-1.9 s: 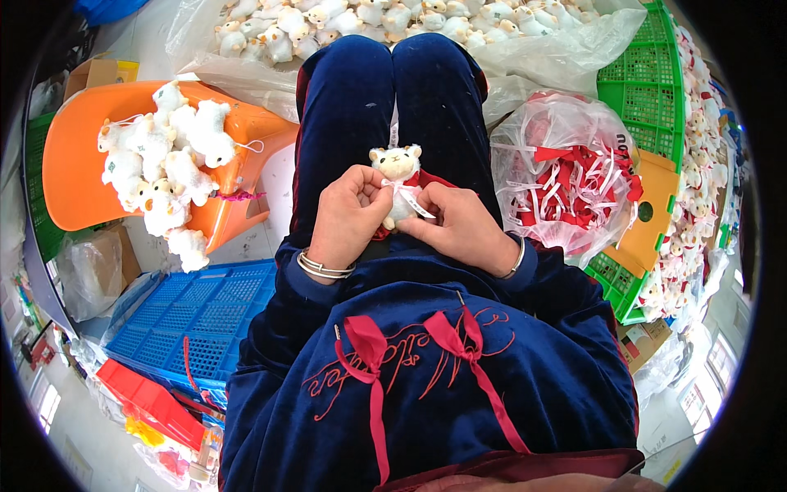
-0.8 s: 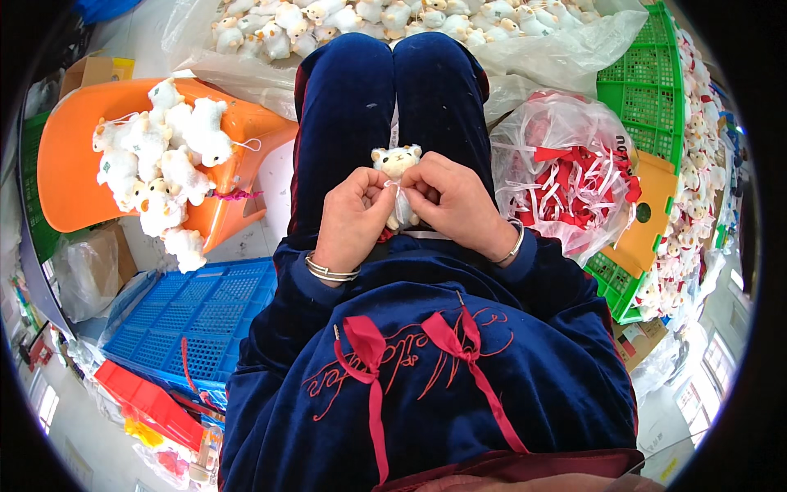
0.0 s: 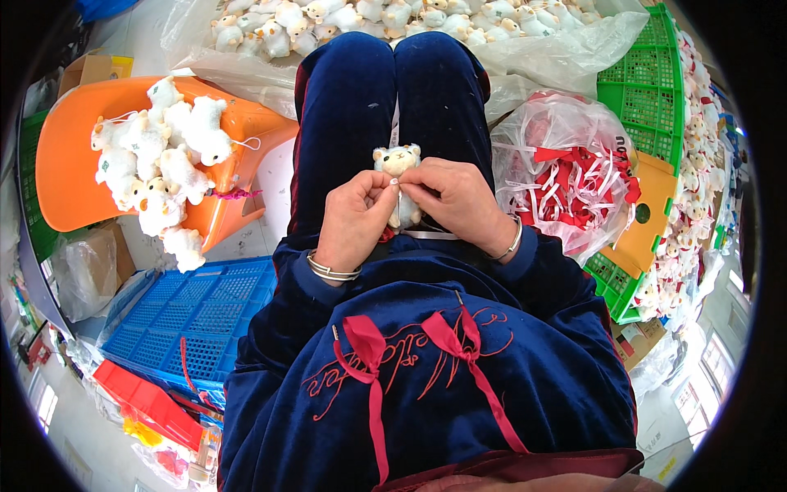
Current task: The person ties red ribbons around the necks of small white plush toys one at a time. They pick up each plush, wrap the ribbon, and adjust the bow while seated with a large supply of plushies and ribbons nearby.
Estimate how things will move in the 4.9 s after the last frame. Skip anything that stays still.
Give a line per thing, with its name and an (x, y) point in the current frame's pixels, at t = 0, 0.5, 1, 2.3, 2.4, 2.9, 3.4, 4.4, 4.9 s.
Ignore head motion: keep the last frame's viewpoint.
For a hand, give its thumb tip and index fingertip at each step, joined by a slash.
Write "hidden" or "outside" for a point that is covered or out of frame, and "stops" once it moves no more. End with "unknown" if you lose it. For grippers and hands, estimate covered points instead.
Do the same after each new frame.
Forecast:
right hand: (406, 190)/(408, 184) (408, 189)/(410, 184) (409, 186)/(409, 181) (408, 223)/(430, 212) (406, 218)/(428, 216) (411, 217)/(427, 225) (423, 218)/(439, 198) (414, 184)/(418, 185) (419, 179)/(423, 186)

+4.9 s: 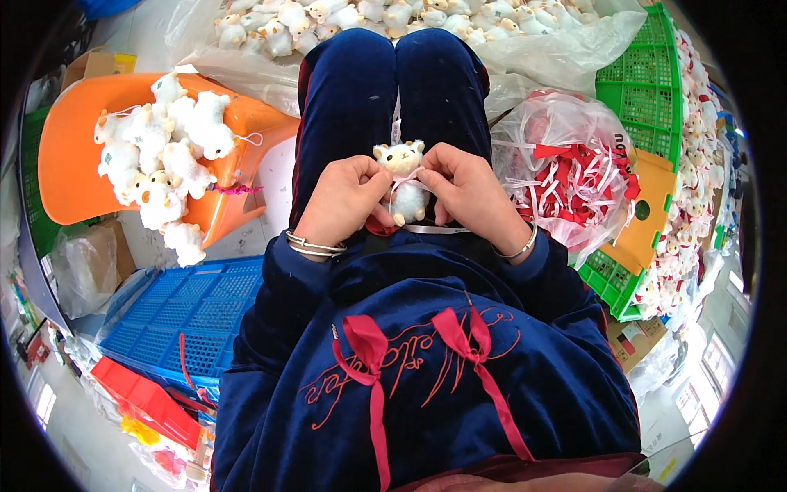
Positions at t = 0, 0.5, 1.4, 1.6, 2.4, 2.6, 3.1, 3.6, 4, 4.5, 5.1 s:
left hand: (393, 175)/(390, 185) (403, 193)/(397, 194) (406, 176)/(400, 183) (409, 179)/(402, 189) (409, 186)/(402, 198) (410, 188)/(403, 200) (408, 182)/(402, 190) (394, 183)/(397, 194) (399, 190)/(397, 203) (410, 199)/(397, 205) (410, 206)/(396, 195)
right hand: (420, 173)/(423, 181) (423, 169)/(426, 178) (421, 179)/(420, 177) (430, 183)/(433, 176) (443, 186)/(440, 181) (442, 177)/(438, 176) (422, 183)/(427, 186) (432, 176)/(436, 183) (442, 178)/(436, 189) (429, 212)/(426, 203) (420, 203)/(426, 206)

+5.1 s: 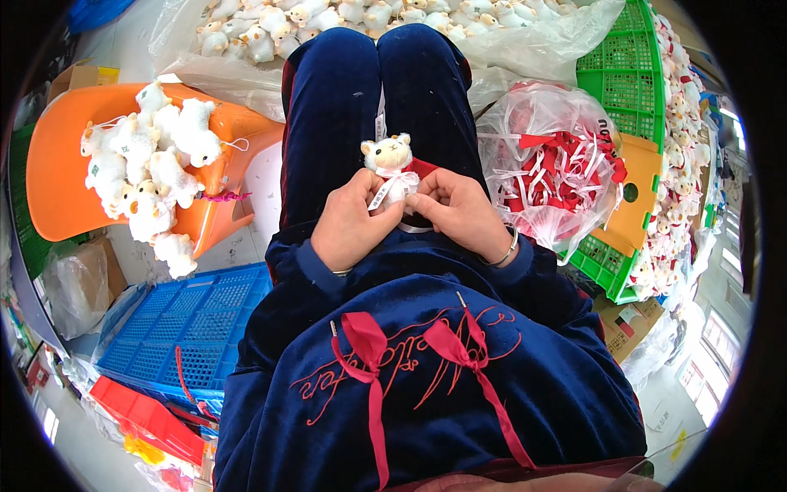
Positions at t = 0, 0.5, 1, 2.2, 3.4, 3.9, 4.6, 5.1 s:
small white plush toy with red cape and pale ribbon bow: (393, 177) (394, 175) (405, 190) (389, 144) (388, 69) (386, 70) (383, 70) (381, 74)
left hand: (400, 201)/(386, 191) (388, 183)/(374, 172) (416, 186)/(398, 160) (403, 145)/(378, 127) (373, 73)/(346, 54) (372, 93)/(370, 100) (372, 65)/(368, 77) (374, 89)/(374, 100)
right hand: (410, 198)/(417, 201) (414, 173)/(412, 175) (418, 152)/(416, 151) (420, 155)/(427, 159) (414, 66)/(413, 71) (413, 68)/(417, 72) (409, 65)/(410, 70) (403, 57)/(408, 63)

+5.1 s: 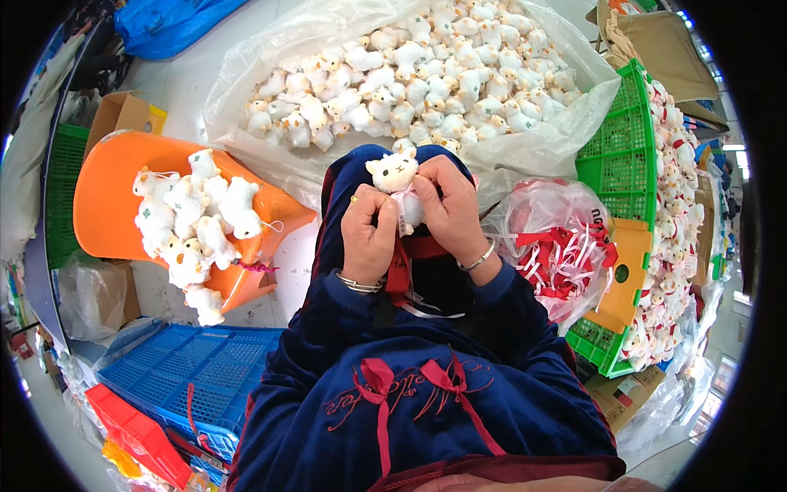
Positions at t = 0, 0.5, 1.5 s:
left hand: (392, 202)/(392, 212) (382, 192)/(385, 210) (408, 212)/(384, 200)
right hand: (417, 178)/(420, 182) (420, 187)/(417, 189) (407, 204)/(417, 192)

